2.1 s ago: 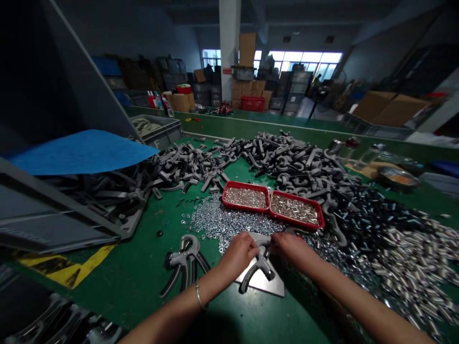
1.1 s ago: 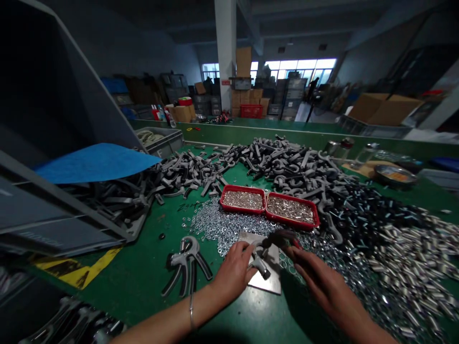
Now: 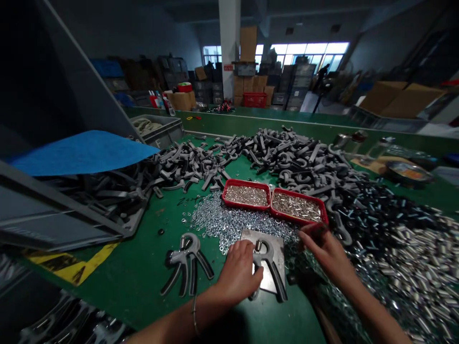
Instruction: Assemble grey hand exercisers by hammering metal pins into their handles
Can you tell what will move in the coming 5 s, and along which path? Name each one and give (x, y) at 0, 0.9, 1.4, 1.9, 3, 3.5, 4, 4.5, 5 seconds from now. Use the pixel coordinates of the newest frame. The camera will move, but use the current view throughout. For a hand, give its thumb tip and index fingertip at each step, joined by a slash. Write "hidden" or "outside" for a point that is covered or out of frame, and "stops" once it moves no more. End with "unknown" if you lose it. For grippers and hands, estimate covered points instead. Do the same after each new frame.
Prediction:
red-handled screwdriver: (311, 230) (273, 232) (289, 245) (290, 249) hidden hidden (302, 239) stops
left hand: (261, 270)/(257, 250) (259, 271)/(256, 254) (258, 270)/(256, 253) (260, 270)/(255, 254) (241, 192)/(242, 194) (242, 203)/(245, 201) (240, 249)/(242, 247) (260, 252)/(266, 253) (262, 255)/(268, 251)
right hand: (300, 233)/(302, 233) (273, 226)/(272, 234) (281, 243)/(282, 244) (283, 236)/(274, 243) (258, 198)/(260, 198) (268, 202)/(267, 205) (267, 258)/(265, 261) (276, 270)/(265, 260) (295, 283)/(286, 274)

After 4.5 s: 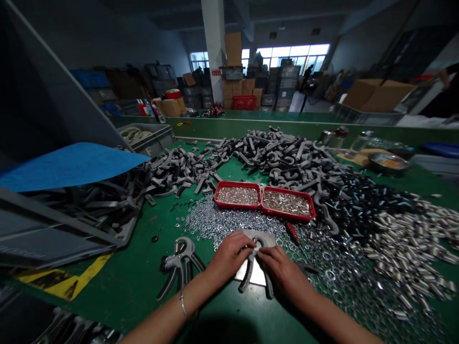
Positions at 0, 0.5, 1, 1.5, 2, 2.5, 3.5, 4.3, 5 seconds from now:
grey hand exerciser: (256, 262) (258, 260) (260, 260) (257, 262) (255, 266) (250, 266) (248, 268) stops
wooden-handled claw hammer: (308, 272) (308, 272) (308, 272) (318, 280) (272, 260) (308, 249) (335, 274) (335, 274) (313, 253)
left hand: (251, 249)/(257, 249) (254, 251)/(260, 247) (260, 260)/(266, 253) (244, 258)/(248, 252) (245, 255)/(244, 250) (238, 261)/(238, 256) (258, 244)/(261, 243) (260, 234)/(262, 237) (240, 238)/(240, 243)
right hand: (268, 264)/(257, 256) (286, 275)/(277, 267) (287, 279)/(278, 271) (323, 303)/(320, 291) (278, 271)/(278, 277) (309, 253)/(308, 264) (298, 283)/(291, 283) (286, 292)/(278, 291) (326, 269)/(318, 259)

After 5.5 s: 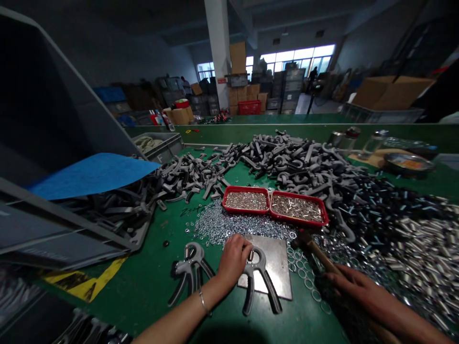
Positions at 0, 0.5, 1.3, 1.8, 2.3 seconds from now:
wooden-handled claw hammer: (327, 265) (308, 266) (296, 272) (288, 276) (275, 259)
left hand: (249, 246)/(249, 250) (251, 248)/(250, 253) (246, 247)/(246, 253) (249, 251)/(249, 254) (241, 277)/(243, 269)
right hand: (327, 272)/(324, 277) (317, 283)/(312, 283) unknown

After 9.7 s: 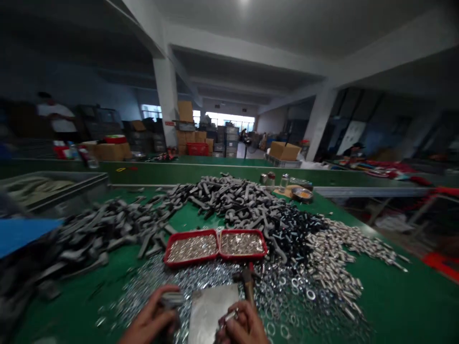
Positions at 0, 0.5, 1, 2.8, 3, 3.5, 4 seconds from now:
metal coil spring: hidden outside (194, 324) hidden hidden hidden (207, 327)
black-knobbed adjustment screw: hidden hidden hidden (266, 272) (238, 311) (233, 322) outside

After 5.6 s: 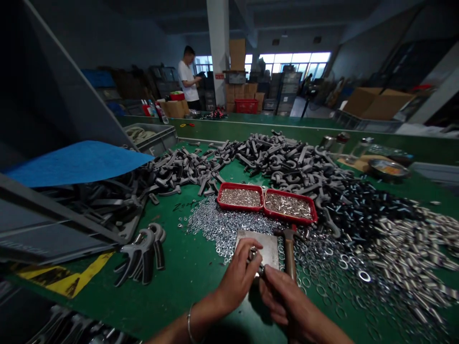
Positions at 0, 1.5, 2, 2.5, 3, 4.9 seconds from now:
wooden-handled claw hammer: (290, 260) (290, 258) (303, 273) (292, 262) (293, 268) (286, 236)
grey and black exerciser handle: (254, 269) (244, 252) (244, 252) (250, 253) (249, 255) hidden
metal coil spring: (252, 253) (261, 248) (261, 248) (262, 246) (260, 249) hidden
black-knobbed adjustment screw: (262, 271) hidden (255, 264) (257, 263) (256, 264) hidden
left hand: (258, 256)/(262, 254) (278, 202)/(280, 205) (275, 204)/(274, 206) (251, 240)/(253, 243) (255, 240)/(252, 245) unknown
right hand: (266, 265)/(259, 290) (287, 273)/(288, 265) (314, 281)/(306, 282) (299, 272)/(291, 271) (304, 282)/(295, 278) unknown

